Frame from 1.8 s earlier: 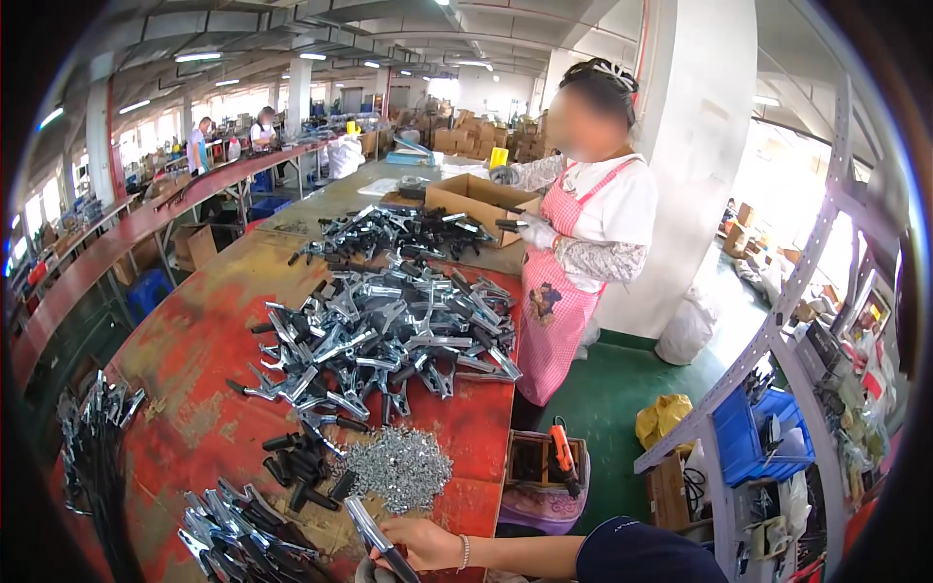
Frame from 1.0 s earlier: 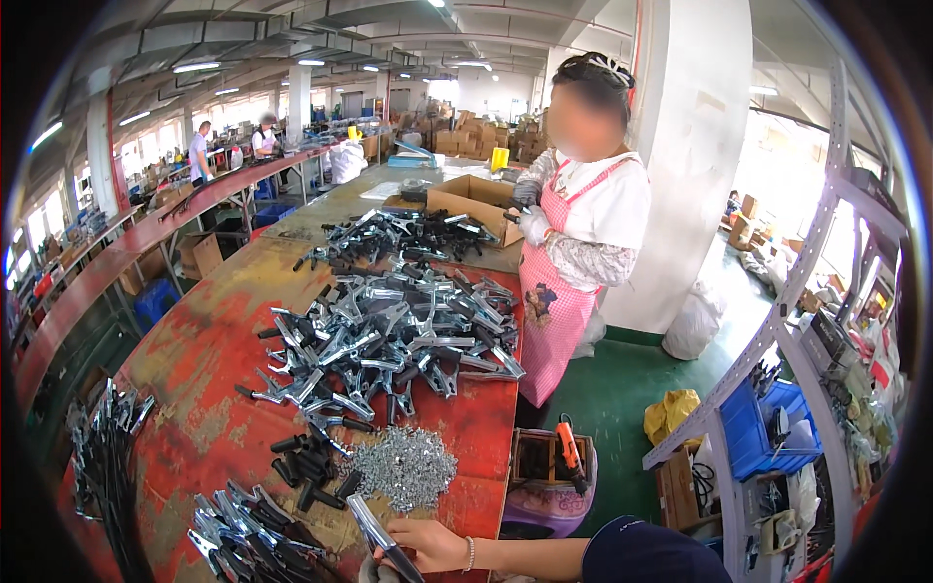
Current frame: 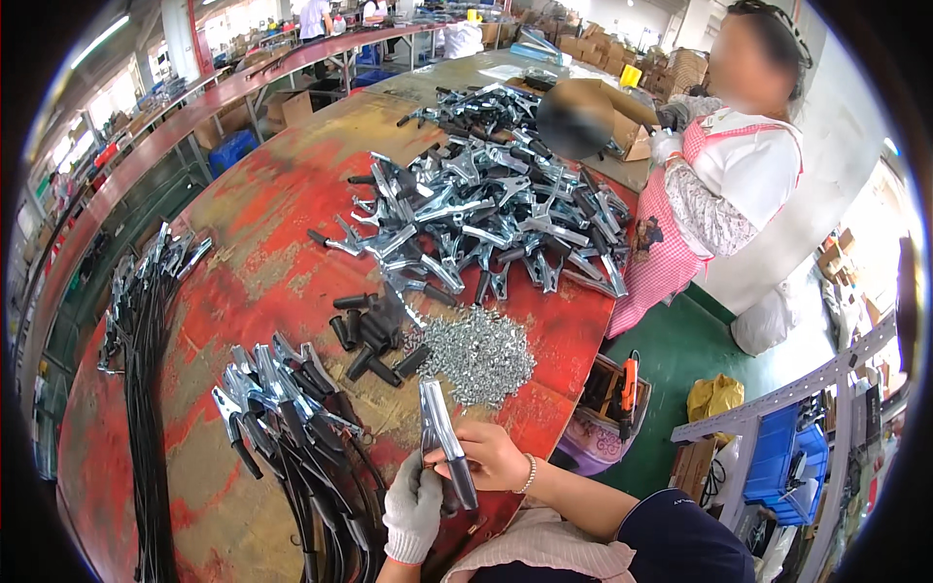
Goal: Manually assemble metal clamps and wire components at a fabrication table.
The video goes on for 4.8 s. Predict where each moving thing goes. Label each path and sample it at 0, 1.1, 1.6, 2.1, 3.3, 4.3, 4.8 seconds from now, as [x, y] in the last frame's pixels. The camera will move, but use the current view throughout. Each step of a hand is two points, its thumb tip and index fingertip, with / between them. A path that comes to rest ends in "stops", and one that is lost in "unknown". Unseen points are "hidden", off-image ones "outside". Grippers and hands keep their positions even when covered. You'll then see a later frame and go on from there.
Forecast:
silver clamp with black grip: [443, 437] [247, 453] [234, 435] stops
silver clamp with black grip: hidden hidden [548, 293] [523, 422] [511, 440] [513, 443] [473, 439]
black cable with copper lug: hidden [309, 509] [318, 488] stops
black cable with copper lug: hidden hidden [470, 531] [444, 512] [465, 467] [466, 469] [446, 459]
left hand: [430, 470]/[432, 453] [310, 515]/[277, 500] [466, 550]/[454, 542] [446, 530]/[445, 526] [471, 476]/[471, 480] [467, 475]/[465, 479] [444, 467]/[450, 457]
right hand: [442, 466]/[438, 454] [446, 209]/[450, 200] [544, 239]/[523, 246] [541, 399]/[515, 396] [528, 427]/[511, 397] [525, 424]/[505, 399] [500, 404]/[483, 394]

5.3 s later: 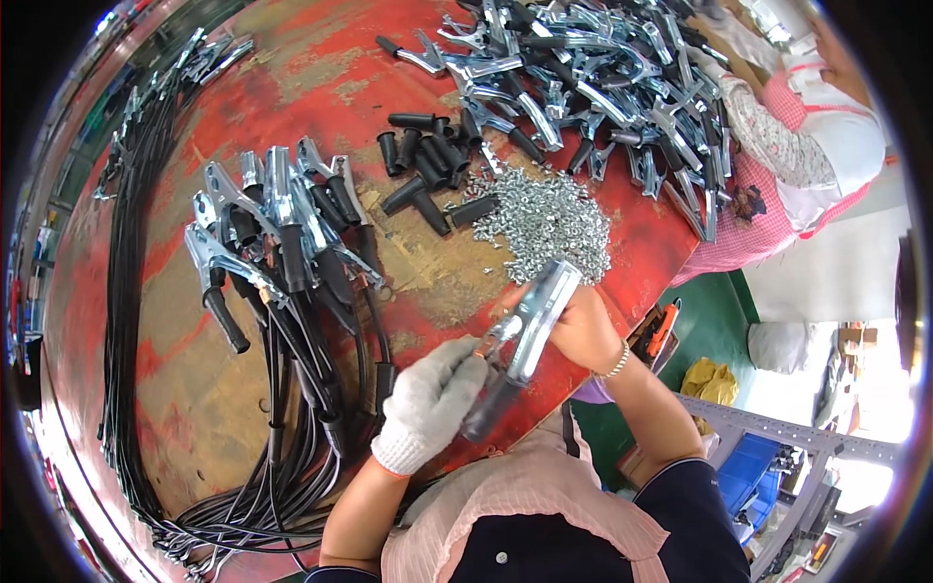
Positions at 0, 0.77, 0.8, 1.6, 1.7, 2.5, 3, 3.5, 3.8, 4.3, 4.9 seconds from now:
silver clamp with black grip: [525, 338] [563, 369] [564, 368] [471, 315] [477, 319] [513, 321] [510, 320] [514, 324] [520, 323] [518, 321] [514, 317]
black cable with copper lug: [478, 354] [493, 376] [496, 375] [451, 347] [454, 346] [478, 348] stops
left hand: [474, 364]/[480, 349] [492, 384]/[494, 354] [493, 383]/[495, 350] [451, 356]/[460, 333] [455, 358]/[460, 332] [472, 364]/[472, 332] stops
right hand: [520, 316]/[511, 307] [534, 362]/[518, 359] [537, 364]/[522, 360] [541, 308]/[549, 302] [542, 308]/[549, 302] [495, 346]/[493, 334] [483, 350]/[487, 336] [486, 356]/[483, 338] [486, 352]/[487, 337] stops

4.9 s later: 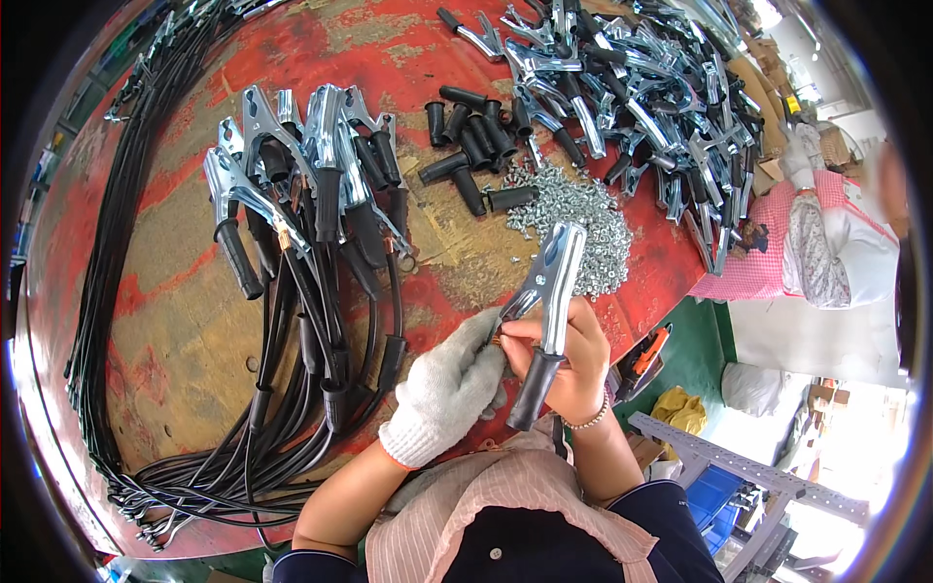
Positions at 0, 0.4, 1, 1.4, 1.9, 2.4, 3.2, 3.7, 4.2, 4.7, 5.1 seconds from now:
silver clamp with black grip: [551, 309] [549, 308] [546, 312] [248, 284] [244, 208] stops
silver clamp with black grip: hidden hidden hidden hidden [632, 131] [718, 302] [598, 356] [589, 373] [582, 369] [578, 362] [583, 373]
black cable with copper lug: [494, 340] [494, 339] [489, 341] [422, 329] [318, 309] stops
black cable with copper lug: hidden hidden hidden hidden hidden [465, 427] [493, 365] [503, 369] [518, 366] [513, 363] [519, 370]
left hand: [492, 352]/[496, 320] [490, 355]/[493, 323] [487, 355]/[487, 319] [309, 315]/[275, 292] [428, 474]/[424, 451] [439, 444]/[439, 427] [497, 376]/[487, 374] [505, 382]/[494, 382] [510, 376]/[519, 362] [506, 374]/[516, 360] [507, 380]/[519, 367]
right hand: [503, 339]/[515, 322] [511, 353]/[520, 331] [521, 360]/[524, 339] [597, 182]/[610, 151] [646, 145]/[642, 135] [704, 326]/[682, 283] [631, 345]/[607, 317] [621, 372]/[608, 334] [572, 280]/[563, 267] [532, 289]/[528, 286] [532, 358]/[526, 351]

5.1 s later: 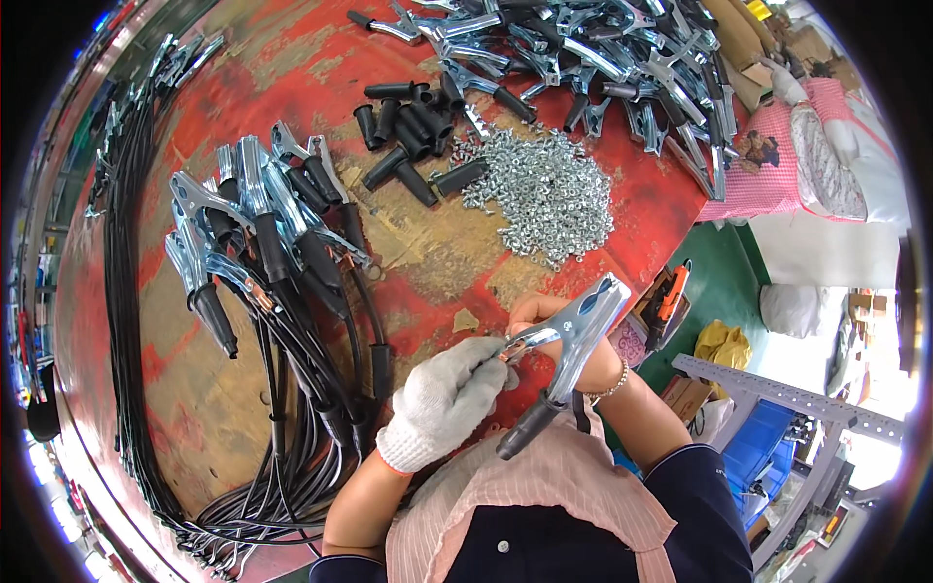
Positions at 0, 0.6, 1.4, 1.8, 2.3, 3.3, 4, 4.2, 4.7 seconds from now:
silver clamp with black grip: [574, 345] [590, 368] [593, 365] [446, 289] [485, 290] [516, 287] stops
black cable with copper lug: [504, 354] [513, 368] hidden hidden [450, 326] [467, 332] stops
left hand: [491, 368]/[506, 351] [502, 380]/[516, 364] [495, 381]/[511, 336] [434, 333]/[445, 307] [445, 339]/[456, 312] [463, 345]/[468, 316] [465, 351]/[471, 319] [463, 348]/[470, 317] [459, 350]/[463, 313]
right hand: [517, 340]/[510, 332] [522, 338]/[530, 350] [551, 350]/[536, 344] [543, 268]/[551, 263] [537, 266]/[544, 257] [479, 325]/[471, 312] [479, 324]/[472, 314] [479, 326]/[475, 316] [472, 330]/[468, 317]

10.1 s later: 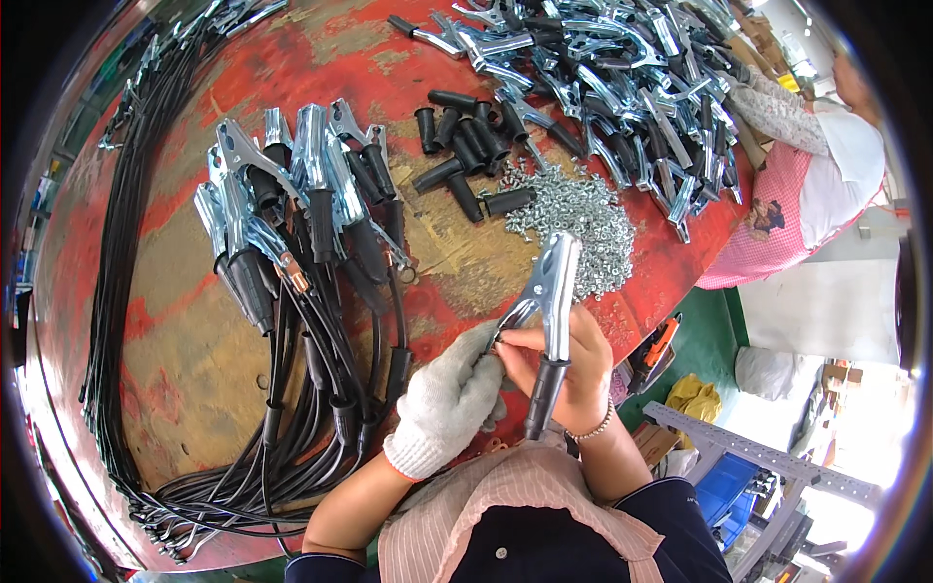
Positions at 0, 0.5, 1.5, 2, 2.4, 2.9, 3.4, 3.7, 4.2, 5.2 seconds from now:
silver clamp with black grip: [551, 316] [480, 299] [437, 286] [487, 309] [518, 310] [563, 336] [576, 351] [490, 304] [524, 308] [544, 313]
black cable with copper lug: [490, 348] hidden hidden hidden [483, 341] [507, 359] [511, 365] [460, 337] [482, 342] [485, 347]
left hand: [491, 363]/[496, 332] [471, 348]/[479, 327] [451, 334]/[446, 319] [470, 345]/[478, 339] [482, 346]/[486, 336] [500, 376]/[509, 359] [500, 376]/[509, 337] [459, 345]/[462, 312] [478, 355]/[477, 322] [484, 364]/[487, 331]
right hand: [510, 346]/[511, 333] [550, 307]/[543, 288] [623, 376]/[611, 369] [592, 323]/[595, 312] [554, 290]/[552, 280] [524, 343]/[516, 327] [554, 341]/[531, 328] [553, 308]/[554, 297] [536, 314]/[538, 301] [504, 346]/[506, 331]

